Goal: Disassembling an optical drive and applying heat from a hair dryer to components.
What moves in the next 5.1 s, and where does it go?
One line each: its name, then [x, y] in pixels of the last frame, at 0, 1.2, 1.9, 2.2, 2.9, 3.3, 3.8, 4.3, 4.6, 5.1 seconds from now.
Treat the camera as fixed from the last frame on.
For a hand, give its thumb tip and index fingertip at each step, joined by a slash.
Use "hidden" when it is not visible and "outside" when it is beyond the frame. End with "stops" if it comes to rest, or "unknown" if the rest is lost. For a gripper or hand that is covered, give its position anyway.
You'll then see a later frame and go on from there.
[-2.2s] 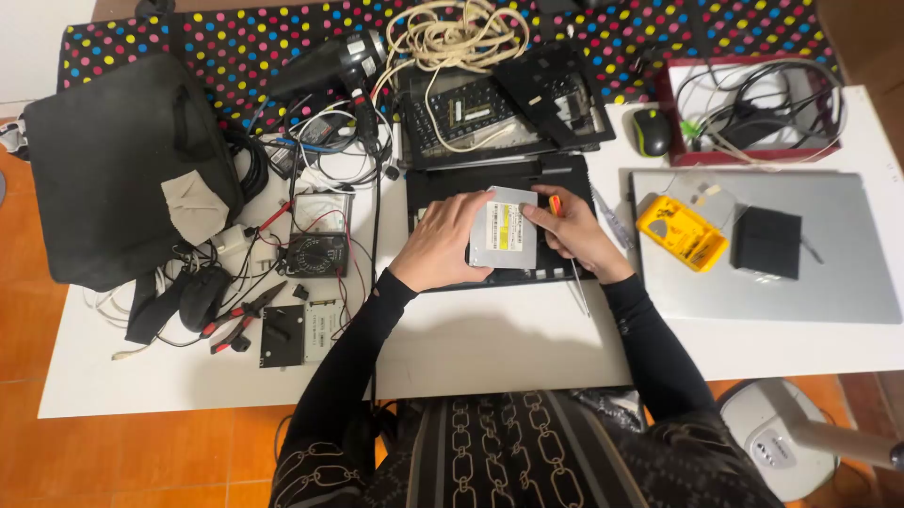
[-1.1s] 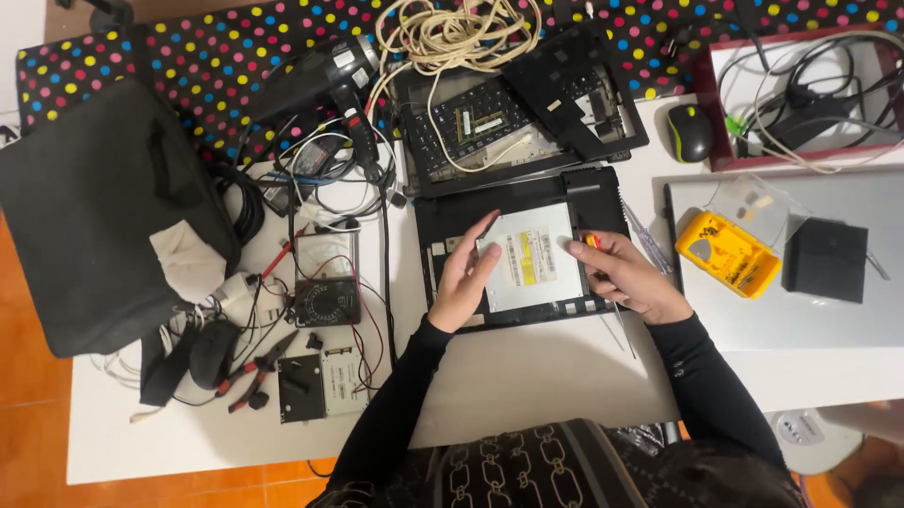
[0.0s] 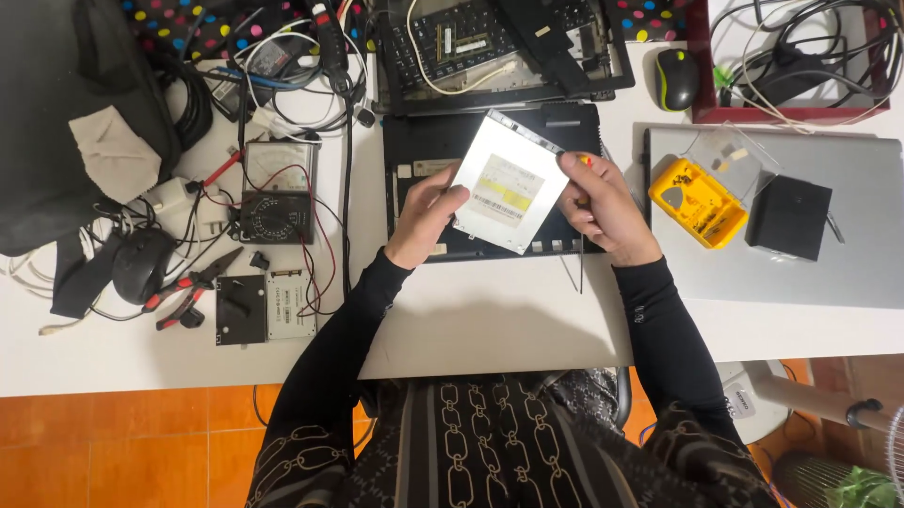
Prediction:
silver optical drive with yellow label: [508, 183] [516, 149] [505, 146] [498, 176] [465, 164] [463, 158] [461, 162] [471, 163] [470, 162] [505, 180]
long screwdriver with yellow and red handle: [583, 214] [585, 209] [601, 199] [656, 160] [603, 143] [577, 184] [557, 213] [547, 222] [548, 226] [554, 205]
left hand: [464, 191]/[480, 163] [487, 208]/[483, 163] [459, 181]/[470, 157] [453, 175]/[457, 150] [429, 163]/[430, 143] [426, 164]/[423, 144] [424, 168]/[418, 145] [437, 172]/[431, 148] [437, 176]/[431, 149] [465, 179]/[461, 152]
right hand: [568, 157]/[562, 182] [612, 137]/[587, 185] [654, 140]/[605, 127] [712, 124]/[662, 123] [619, 141]/[614, 124] [586, 198]/[586, 170] [558, 220]/[562, 203] [549, 229]/[549, 214] [551, 235]/[551, 216] [541, 244]/[593, 212]

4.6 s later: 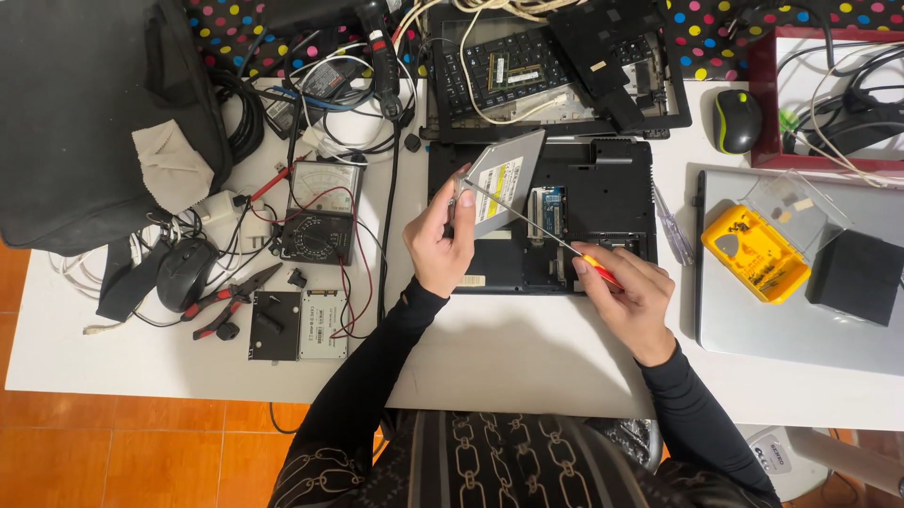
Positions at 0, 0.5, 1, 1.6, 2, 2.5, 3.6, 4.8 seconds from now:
silver optical drive with yellow label: [501, 183] [535, 203] [542, 220] [540, 224] [540, 229] [541, 229] [533, 231] [537, 235]
long screwdriver with yellow and red handle: [576, 253] [590, 240] [536, 181] [559, 181] [567, 183] [560, 181] [556, 191] [564, 189]
left hand: [467, 195]/[463, 168] [494, 199]/[492, 172] [502, 198]/[511, 184] [502, 206]/[507, 186] [502, 209]/[508, 192] [500, 205]/[512, 195] [496, 206]/[506, 195] [496, 206]/[488, 217]
right hand: [579, 262]/[580, 243] [573, 278]/[631, 252] [535, 183]/[553, 164] [547, 183]/[567, 164] [575, 173]/[573, 153] [576, 177]/[564, 146] [560, 197]/[559, 150] [566, 194]/[573, 141]

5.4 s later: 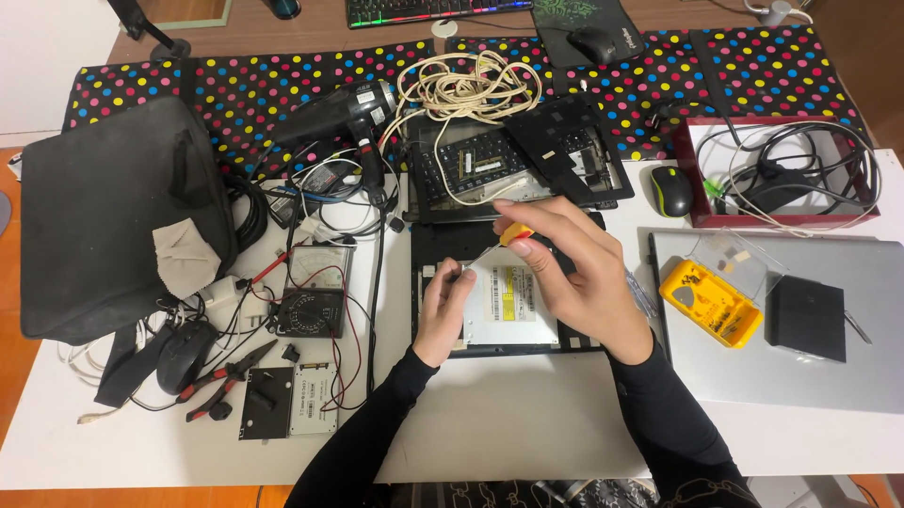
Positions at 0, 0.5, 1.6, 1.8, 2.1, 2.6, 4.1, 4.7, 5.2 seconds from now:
silver optical drive with yellow label: [510, 295] [510, 296] [508, 302] [511, 308] stops
long screwdriver with yellow and red handle: [503, 240] [504, 242] [504, 251] [503, 256] [493, 266] [494, 264] [509, 251] [511, 252] [509, 240]
right hand: [511, 242]/[500, 206] [511, 244]/[501, 205] [508, 256]/[500, 212] [503, 264]/[502, 222] [501, 273]/[486, 232] [503, 273]/[485, 244] [519, 247]/[519, 207] [514, 254]/[519, 212] [508, 238]/[514, 195]

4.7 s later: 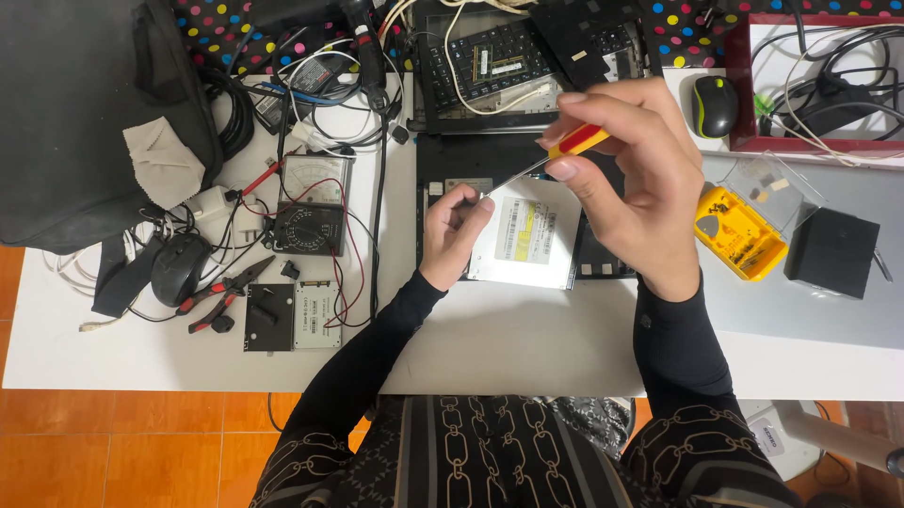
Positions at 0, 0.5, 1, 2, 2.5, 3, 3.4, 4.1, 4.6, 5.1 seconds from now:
silver optical drive with yellow label: [525, 231] [523, 229] [524, 232] [513, 225] [502, 221] [505, 215] [507, 215] [510, 200] [507, 170] [532, 154]
long screwdriver with yellow and red handle: [549, 155] [546, 140] [555, 138] outside outside outside outside outside outside outside
left hand: [490, 205]/[484, 212] [487, 202]/[482, 212] [488, 204]/[481, 213] [479, 199]/[475, 207] [470, 192]/[468, 202] [474, 189]/[473, 198] [477, 193]/[465, 170] [485, 196]/[469, 159] [481, 181]/[467, 159] [512, 196]/[499, 115]
right hand: [552, 158]/[567, 100] [544, 138]/[560, 77] [559, 121]/[574, 70] outside outside outside outside outside outside outside

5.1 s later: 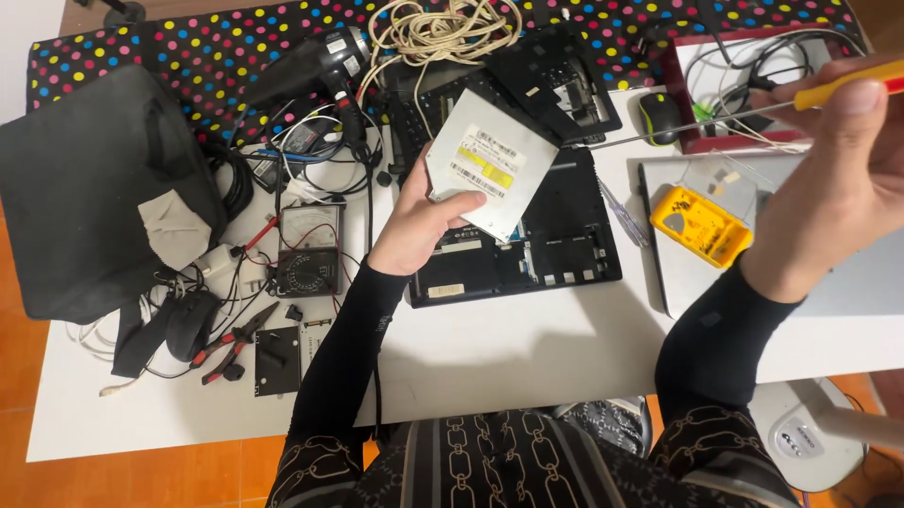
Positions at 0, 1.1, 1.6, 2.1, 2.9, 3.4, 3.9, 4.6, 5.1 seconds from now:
silver optical drive with yellow label: [490, 162] [502, 158] [489, 162] [496, 163] [507, 220] [502, 202] [510, 218] [515, 224] [514, 225]
long screwdriver with yellow and red handle: [794, 100] [787, 95] [802, 87] [579, 139] [547, 142] [700, 100] [654, 130] [607, 147] [600, 148]
left hand: [478, 198]/[459, 135] [477, 183]/[471, 146] [469, 185]/[455, 156] [479, 199]/[468, 157] [477, 186]/[487, 172] [465, 166]/[470, 172] [476, 178]/[481, 185] [486, 185]/[493, 182] [485, 187]/[493, 184]
right hand: [848, 111]/[820, 88] [853, 112]/[811, 89] [860, 61]/[849, 29] [539, 141]/[542, 145] [523, 171]/[519, 133] [724, 97]/[767, 50] [708, 141]/[746, 97] [654, 153]/[679, 114] [642, 151]/[665, 115]

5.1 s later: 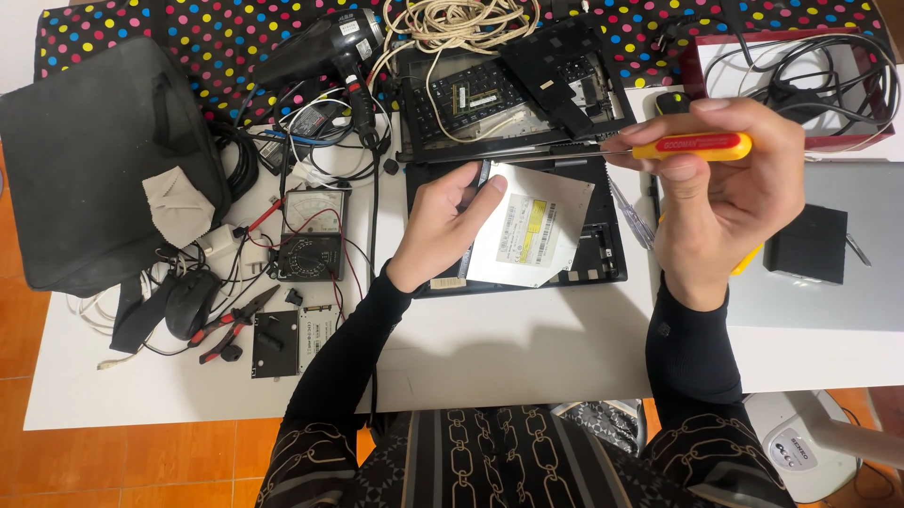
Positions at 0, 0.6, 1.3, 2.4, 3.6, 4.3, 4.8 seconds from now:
silver optical drive with yellow label: [528, 226] [530, 229] [533, 245] [536, 262] [526, 263] [523, 271] [528, 272]
long screwdriver with yellow and red handle: [631, 151] [629, 155] [615, 164] [659, 158] [629, 171] [636, 178] [627, 172]
left hand: [501, 184]/[509, 182] [501, 185]/[509, 185] [515, 204]/[519, 207] [526, 218]/[530, 219] [516, 213]/[511, 224] stops
right hand: [680, 157]/[704, 120] [676, 163]/[698, 108] [631, 173]/[655, 134] [705, 166]/[742, 117] [674, 170]/[710, 127] [680, 188]/[715, 135] [669, 170]/[705, 120]

